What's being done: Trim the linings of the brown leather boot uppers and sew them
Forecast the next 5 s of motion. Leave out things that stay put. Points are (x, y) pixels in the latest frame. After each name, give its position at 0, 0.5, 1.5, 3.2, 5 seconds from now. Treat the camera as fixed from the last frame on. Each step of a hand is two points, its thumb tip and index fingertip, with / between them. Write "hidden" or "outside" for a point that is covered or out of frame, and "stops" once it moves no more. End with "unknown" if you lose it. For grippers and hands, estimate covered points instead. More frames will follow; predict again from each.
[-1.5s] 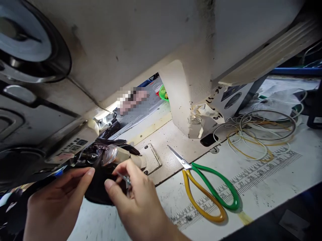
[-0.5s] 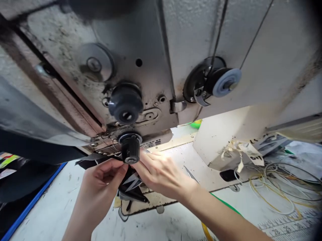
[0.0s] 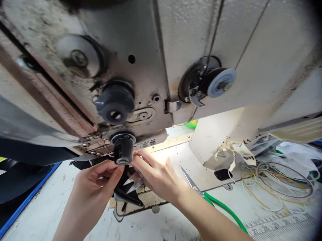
brown leather boot upper: (125, 189) (130, 182) (127, 181) (124, 185) (122, 185)
small blue thread snips: (135, 183) (152, 159) hidden hidden hidden
left hand: (124, 167)/(124, 168) (127, 170)/(120, 166) (125, 172)/(117, 163) (117, 183)/(124, 169) (110, 173)/(121, 166)
right hand: (137, 162)/(131, 163) (150, 157)/(149, 151) (142, 175)/(135, 170) unknown

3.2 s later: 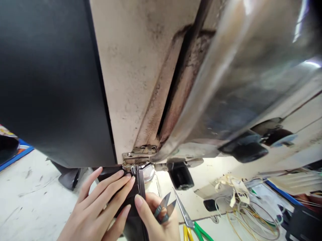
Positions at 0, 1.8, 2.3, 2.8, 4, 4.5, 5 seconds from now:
brown leather boot upper: (132, 204) (128, 203) (129, 203) (128, 199) outside hidden hidden
small blue thread snips: hidden hidden hidden (163, 210) outside hidden hidden
left hand: (122, 200)/(133, 184) (115, 185)/(127, 179) (119, 184)/(126, 178) (121, 175)/(125, 174) (67, 229)/(63, 223) outside unknown

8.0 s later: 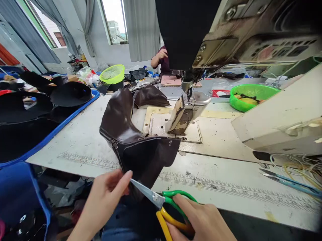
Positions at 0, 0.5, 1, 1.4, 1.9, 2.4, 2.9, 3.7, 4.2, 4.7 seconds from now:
brown leather boot upper: (133, 139) (131, 134) (131, 135) (103, 152) (102, 152) (103, 153) (102, 134) (115, 135) (136, 135) (131, 135)
green and yellow scissors: hidden hidden (190, 239) (213, 233) (198, 207) (186, 196) (174, 193) (162, 188) (160, 189) (150, 188)
left hand: (125, 168)/(120, 187) (139, 181)/(137, 195) (125, 177)/(141, 176) (144, 187)/(153, 178) (151, 181)/(149, 182) (151, 178)/(151, 180) (154, 171)/(152, 173) (156, 160)/(152, 160) (127, 147)/(116, 160) (119, 155)/(119, 163)

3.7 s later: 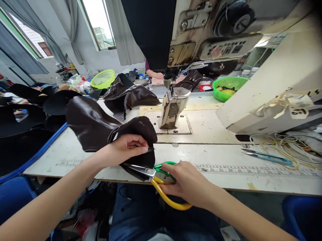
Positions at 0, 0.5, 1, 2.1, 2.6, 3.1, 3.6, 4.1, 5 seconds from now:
brown leather boot upper: (111, 133) (131, 132) (126, 133) (120, 140) (119, 140) (138, 150) (133, 154) (143, 165) (165, 187)
green and yellow scissors: (158, 177) (157, 178) (148, 178) (140, 177) (163, 163) (188, 147) (152, 134) (154, 164) (210, 161)
left hand: (150, 150)/(146, 152) (123, 143)/(114, 157) (116, 152)/(117, 160) (106, 165)/(108, 174) (107, 163)/(110, 173) (128, 144)/(126, 138) (128, 141)/(128, 142) unknown
right hand: (163, 183)/(170, 181) (159, 184)/(165, 180) (152, 188)/(153, 173) (142, 185)/(151, 187) unknown

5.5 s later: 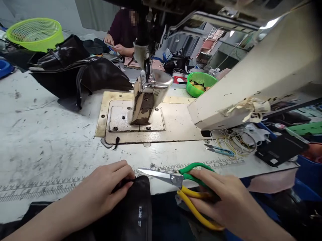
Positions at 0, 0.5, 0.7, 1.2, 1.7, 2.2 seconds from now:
brown leather boot upper: (126, 216) (123, 212) (124, 211) (121, 215) (105, 230) outside
green and yellow scissors: (186, 184) (183, 186) (182, 182) (179, 183) (165, 181) (155, 179)
left hand: (130, 182)/(131, 184) (128, 180)/(129, 186) (127, 177)/(129, 183) (128, 174)/(128, 181) (130, 175)/(130, 180) (129, 170)/(126, 172)
right hand: (187, 191)/(188, 180) (183, 189)/(194, 186) (184, 189)/(196, 181) (178, 187)/(190, 185) (166, 190)/(178, 183) (154, 184)/(162, 179)

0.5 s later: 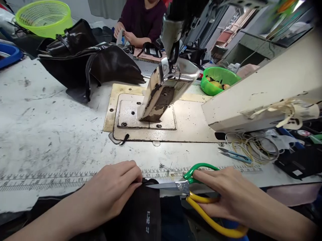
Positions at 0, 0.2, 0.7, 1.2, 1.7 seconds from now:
brown leather boot upper: (132, 216) (132, 214) (130, 219) (112, 233) outside
green and yellow scissors: (194, 191) (194, 187) (190, 188) (176, 184) (164, 181)
left hand: (137, 181)/(137, 187) (136, 178)/(137, 184) (137, 175)/(137, 182) (139, 176)/(138, 181) (140, 173)/(136, 174)
right hand: (194, 195)/(207, 194) (196, 195)/(210, 188) (189, 192)/(203, 191) (177, 195)/(191, 190) (163, 187)/(172, 182)

